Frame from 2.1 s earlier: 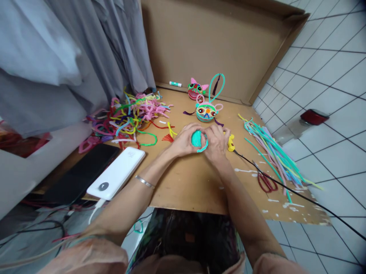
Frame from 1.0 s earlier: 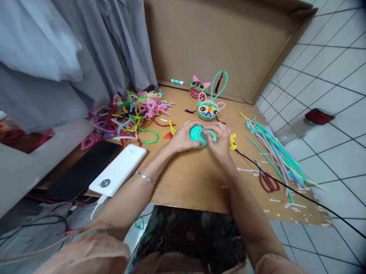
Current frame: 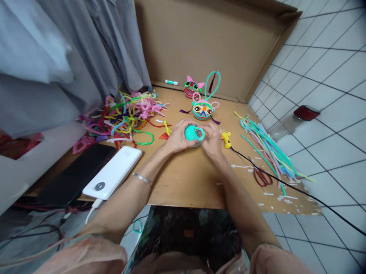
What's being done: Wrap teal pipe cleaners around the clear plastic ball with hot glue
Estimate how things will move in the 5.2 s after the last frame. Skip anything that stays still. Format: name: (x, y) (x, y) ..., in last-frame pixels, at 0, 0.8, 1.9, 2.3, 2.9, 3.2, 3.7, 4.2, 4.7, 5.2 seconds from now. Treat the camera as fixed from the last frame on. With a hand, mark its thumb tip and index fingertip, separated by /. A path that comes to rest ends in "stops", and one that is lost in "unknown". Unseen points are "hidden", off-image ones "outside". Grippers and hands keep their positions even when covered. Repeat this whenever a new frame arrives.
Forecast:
right hand: (200, 131)/(195, 130) (203, 127)/(199, 128) (199, 130)/(196, 133) (199, 132)/(194, 131) (201, 136)/(196, 131) (203, 137)/(201, 136) (202, 139)/(200, 138) (203, 139)/(198, 139) (202, 140)/(198, 139) (205, 139)/(199, 136)

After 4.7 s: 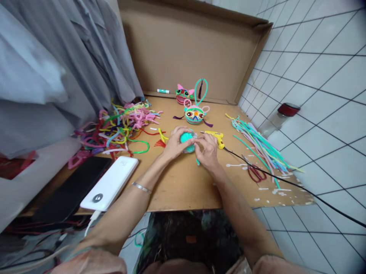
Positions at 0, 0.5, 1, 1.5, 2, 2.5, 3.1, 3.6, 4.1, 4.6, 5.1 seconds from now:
right hand: (195, 143)/(191, 143) (198, 142)/(192, 140) (193, 138)/(192, 140) (194, 136)/(193, 140) (196, 137)/(194, 139) (195, 137)/(194, 139) (194, 135)/(193, 136) (194, 137)/(194, 139) (194, 136)/(194, 137) (194, 135)/(193, 137) (194, 133)/(197, 140)

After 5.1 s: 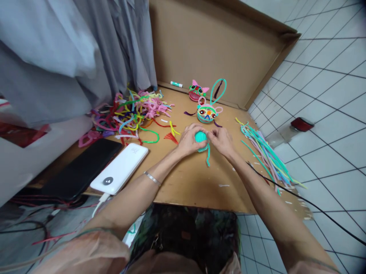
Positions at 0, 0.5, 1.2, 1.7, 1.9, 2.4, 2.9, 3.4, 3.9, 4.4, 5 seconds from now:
left hand: (205, 142)/(206, 134) (204, 142)/(206, 133) (204, 143)/(205, 133) (205, 142)/(206, 133) (205, 142)/(206, 133) (204, 141)/(205, 133) (200, 140)/(205, 132) (200, 138)/(204, 131) (196, 136)/(201, 128) stops
right hand: (207, 132)/(209, 140) (208, 134)/(205, 136) (207, 135)/(205, 136) (214, 132)/(214, 138) (211, 134)/(212, 140) (208, 130)/(207, 134) (214, 142)/(210, 145) (204, 136)/(204, 133) (205, 138)/(207, 131) (203, 141)/(206, 135) (202, 141)/(206, 136)

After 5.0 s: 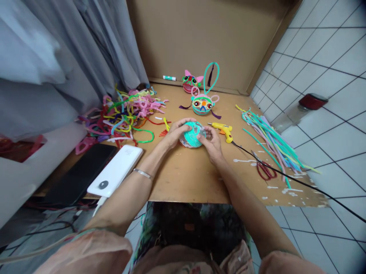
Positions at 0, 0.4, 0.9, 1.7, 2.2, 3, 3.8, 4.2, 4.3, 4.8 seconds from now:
yellow hot glue gun: (225, 131) (225, 131) (225, 131) (225, 131) (225, 131) (224, 128) (226, 113) (217, 114) (216, 115) (215, 116)
left hand: (192, 129)/(195, 123) (192, 129)/(195, 122) (191, 129)/(194, 123) (191, 128)/(195, 123) (191, 127)/(194, 122) (200, 137)/(194, 119) stops
right hand: (197, 135)/(202, 129) (196, 135)/(203, 127) (194, 137)/(201, 128) (194, 137)/(201, 128) (195, 136)/(202, 128) (219, 128)/(227, 128) (223, 121)/(231, 118) (215, 124)/(224, 119) stops

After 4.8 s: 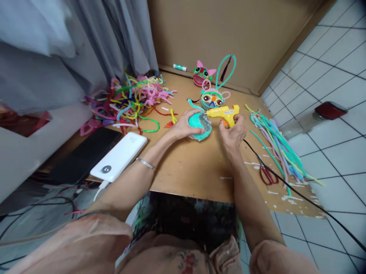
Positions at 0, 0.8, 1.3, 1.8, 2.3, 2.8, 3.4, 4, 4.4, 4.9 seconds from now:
yellow hot glue gun: (226, 113) (226, 114) (225, 114) (224, 115) (225, 115) (228, 114) (227, 114) (227, 114) (230, 115) (233, 128)
right hand: (222, 122)/(231, 118) (224, 123)/(232, 120) (223, 124)/(231, 120) (223, 124)/(231, 121) (224, 124)/(232, 121) (225, 123)/(234, 121) (225, 124)/(234, 122) (225, 124)/(234, 121) (226, 122)/(235, 123) (231, 130)/(236, 131)

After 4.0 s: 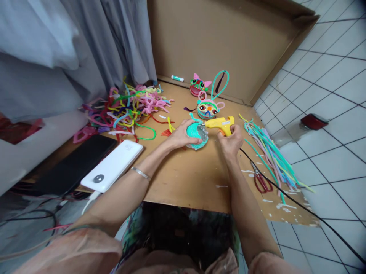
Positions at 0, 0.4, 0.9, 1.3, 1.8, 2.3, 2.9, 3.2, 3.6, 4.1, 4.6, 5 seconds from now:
yellow hot glue gun: (222, 123) (225, 124) (228, 136) (226, 136) (233, 142) stops
right hand: (220, 132)/(228, 130) (221, 131)/(229, 131) (226, 138)/(231, 139) (229, 134)/(237, 131) (210, 126)/(207, 126) (211, 130)/(211, 130) (208, 130)/(209, 132) (206, 131)/(206, 132) (205, 132)/(204, 132) stops

